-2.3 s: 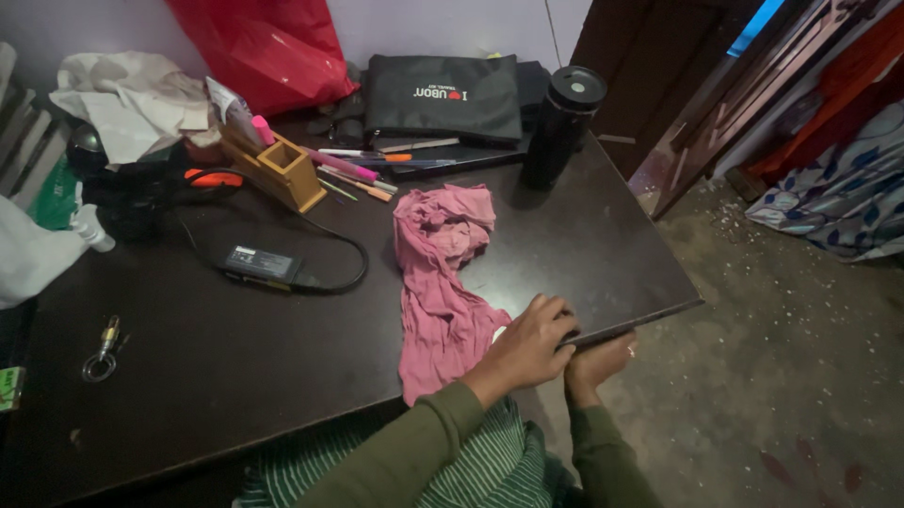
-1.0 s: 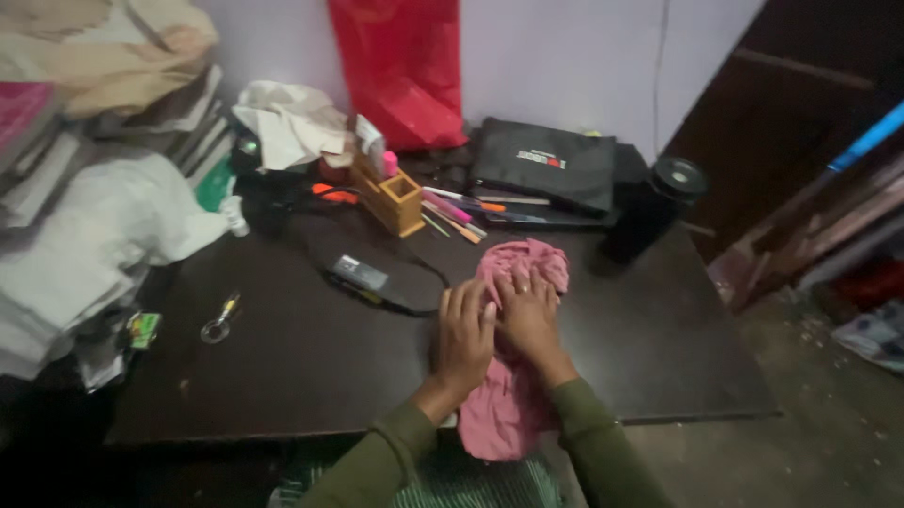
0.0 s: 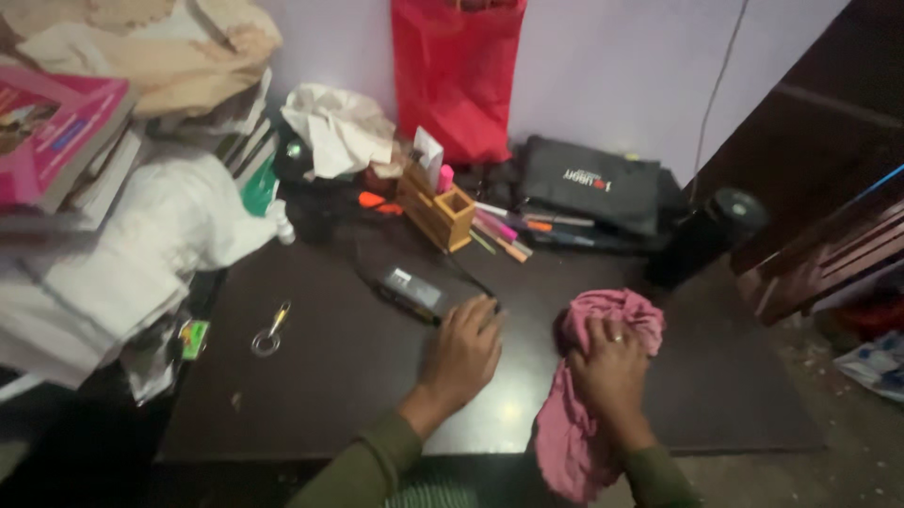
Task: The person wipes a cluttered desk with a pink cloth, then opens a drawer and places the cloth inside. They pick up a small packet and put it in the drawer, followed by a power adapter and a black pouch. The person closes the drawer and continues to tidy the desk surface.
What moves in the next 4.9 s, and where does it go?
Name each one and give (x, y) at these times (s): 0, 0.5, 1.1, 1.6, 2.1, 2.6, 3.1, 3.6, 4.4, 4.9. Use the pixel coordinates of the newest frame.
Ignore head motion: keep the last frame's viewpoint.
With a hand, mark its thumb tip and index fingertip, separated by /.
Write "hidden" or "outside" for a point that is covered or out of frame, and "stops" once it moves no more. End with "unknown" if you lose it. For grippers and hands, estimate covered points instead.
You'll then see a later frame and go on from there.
pink cloth: (593, 381) (561, 296) (561, 296) (561, 296) (561, 296) (544, 384) (558, 380) (564, 370) (572, 360) (570, 360)
black power adapter with cable: (412, 294) (412, 294) (412, 294) (412, 294) (412, 294) (412, 294) (412, 294) (412, 294) (390, 294) (400, 297)
left hand: (501, 341)/(504, 312) (575, 223)/(581, 187) outside outside (681, 160)/(661, 126) (587, 312)/(579, 280) (545, 351)/(538, 313) (524, 342)/(511, 307) (501, 336)/(498, 332) (501, 332)/(504, 327)
right hand: (572, 353)/(590, 320) (588, 214)/(609, 178) outside outside (635, 198)/(659, 147) (527, 341)/(527, 302) (549, 359)/(575, 311) (562, 353)/(585, 314) (573, 359)/(595, 318) (573, 356)/(593, 317)

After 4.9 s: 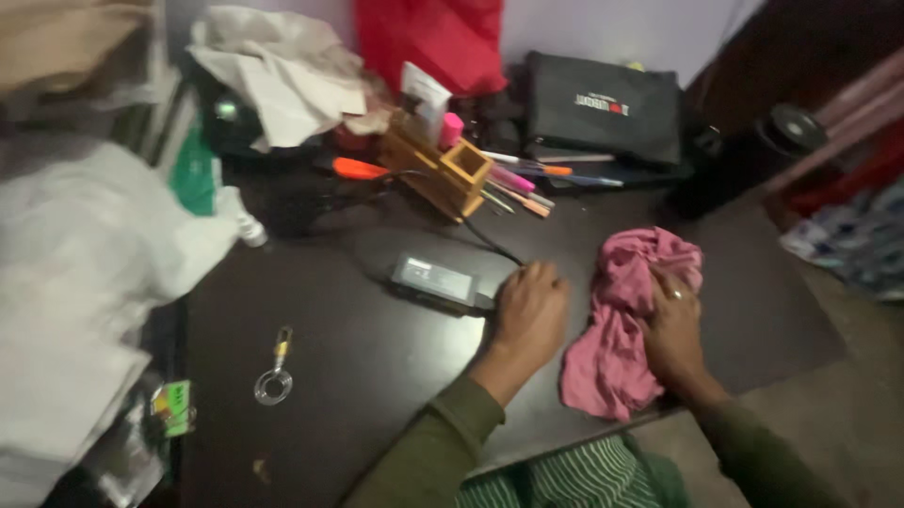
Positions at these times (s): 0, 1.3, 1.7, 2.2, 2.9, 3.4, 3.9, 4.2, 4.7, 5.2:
pink cloth: (629, 322) (622, 331) (632, 331) (548, 332) (474, 376) (475, 358) (472, 357) (455, 364) (467, 293) (231, 334)
black power adapter with cable: (435, 284) (452, 271) (381, 292) (375, 292) (324, 305) (330, 293) stops
dark blue pen: (586, 181) (586, 181) (586, 181) (586, 181) (586, 181) (586, 181) (566, 184) (586, 204) stops
left hand: (557, 305)/(559, 299) (588, 305)/(584, 296) (541, 317)/(537, 307) (494, 330)/(481, 300) (467, 341)/(438, 312) (575, 317)/(563, 294) (561, 309)/(549, 272) (537, 288)/(531, 278) (520, 375)/(491, 326) (275, 358)/(244, 328)
right hand: (624, 314)/(644, 270) (624, 322)/(641, 279) (645, 314)/(656, 274) (565, 315)/(553, 277) (484, 338)/(482, 281) (618, 178)/(614, 166) (619, 146)/(608, 147) (564, 245)/(561, 206) (480, 333)/(482, 269) (435, 358)/(413, 319)

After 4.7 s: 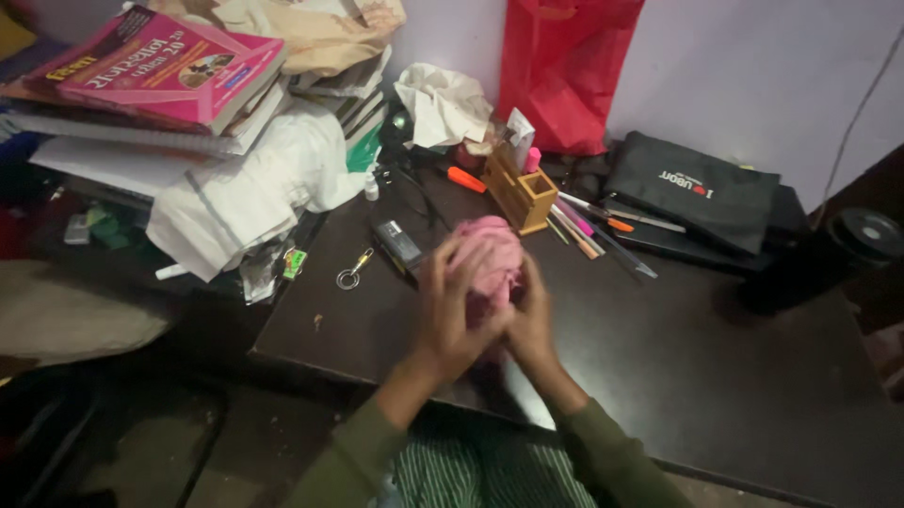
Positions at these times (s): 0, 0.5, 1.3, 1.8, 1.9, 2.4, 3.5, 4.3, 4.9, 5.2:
pink cloth: (487, 265) (331, 250) (338, 252) stops
black UBON zip pouch: (689, 189) (689, 189) (689, 189) (690, 185) (691, 176) (656, 285) (605, 371) (607, 369) (612, 344) (649, 325)
left hand: (494, 309)/(479, 257) (348, 264)/(339, 235) (581, 305)/(582, 280) (571, 303)/(566, 295) (570, 302)/(564, 297) (537, 282)/(539, 284) (573, 360)/(564, 313) (601, 425)/(602, 378) (609, 359)/(602, 357) (621, 347)/(614, 345)
right hand: (486, 296)/(503, 251) (446, 298)/(440, 264) (676, 236)/(673, 232) (714, 196)/(704, 198) (716, 175)/(709, 174) (724, 315)/(732, 319) (686, 342)/(716, 320) (769, 372)/(758, 354) (724, 378)/(742, 373) (651, 344)/(644, 344)

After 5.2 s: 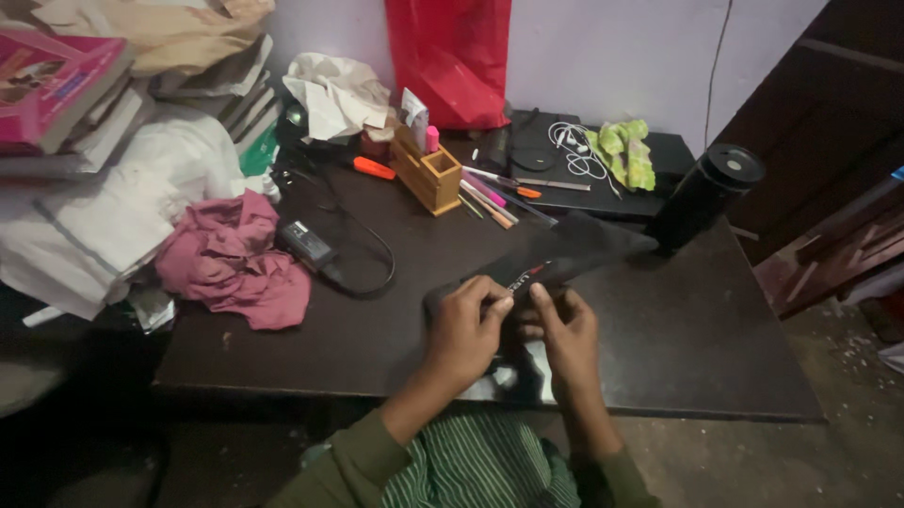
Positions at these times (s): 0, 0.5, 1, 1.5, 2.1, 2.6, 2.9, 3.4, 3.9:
black UBON zip pouch: (534, 275) (523, 293) (507, 285) (506, 293) (514, 300) (521, 289) (517, 292) (528, 236) (525, 234)
left hand: (504, 300)/(499, 299) (492, 350)/(507, 307) (491, 330)/(509, 291) (464, 327)/(496, 305) (488, 386)/(507, 334) (513, 301)/(512, 294) (509, 295)/(509, 286) (445, 258)/(439, 243) (471, 270)/(471, 257)
right hand: (539, 292)/(536, 294) (572, 289)/(565, 294) (494, 337)/(500, 332) (547, 322)/(553, 322) (569, 304)/(564, 313) (532, 299)/(527, 300) (532, 305)/(534, 293) (617, 283)/(624, 290) (547, 310)/(548, 286)

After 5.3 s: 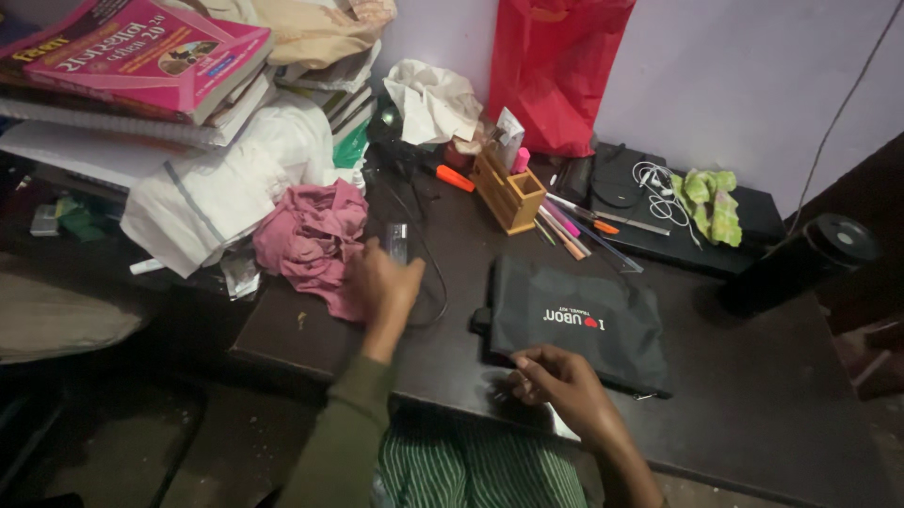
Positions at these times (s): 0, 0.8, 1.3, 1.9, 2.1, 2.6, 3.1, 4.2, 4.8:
black power adapter with cable: (397, 247) (462, 283) (560, 337) (646, 347) (673, 341) (671, 337) (611, 330) (637, 346) (761, 403)
left hand: (418, 262)/(375, 241) (473, 315)/(439, 276) (577, 394)/(552, 336) (526, 316)/(517, 284) (526, 305)/(515, 299) (529, 292)/(519, 315) (631, 368)/(581, 307) (634, 341)/(612, 310) (617, 362)/(598, 381)
right hand: (523, 358)/(516, 361) (527, 331)/(512, 320) (554, 340)/(570, 303) (636, 381)/(650, 305) (650, 372)/(682, 304) (640, 350)/(665, 313) (642, 333)/(628, 299) (625, 370)/(593, 339) (794, 405)/(735, 359)

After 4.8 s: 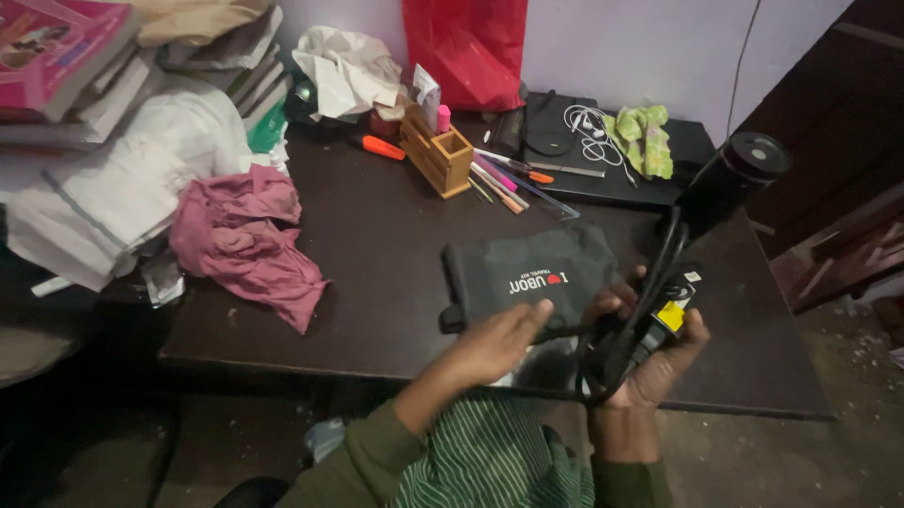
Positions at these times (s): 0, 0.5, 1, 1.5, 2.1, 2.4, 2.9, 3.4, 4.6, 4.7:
black UBON zip pouch: (531, 282) (531, 282) (534, 280) (545, 278) (548, 270) (556, 273) (546, 278) (538, 278) stops
black power adapter with cable: (661, 317) (605, 317) (646, 330) (697, 331) (615, 338) (586, 325) (557, 325) hidden hidden hidden
left hand: (541, 304)/(533, 326) (544, 290)/(549, 286) (544, 321)/(533, 290) (523, 303)/(524, 295) (511, 278)/(536, 247) (511, 291)/(542, 253) (527, 332)/(564, 299) (520, 337)/(556, 309) (550, 321)/(582, 287) (545, 320)/(580, 290)
right hand: (695, 314)/(641, 281) (602, 315)/(577, 293) (638, 321)/(620, 309) (686, 322)/(657, 307) (604, 330)/(595, 324) (576, 322)/(559, 326) (578, 297)/(561, 294) (562, 302)/(549, 297) (575, 320)/(580, 319) (592, 314)/(593, 316)

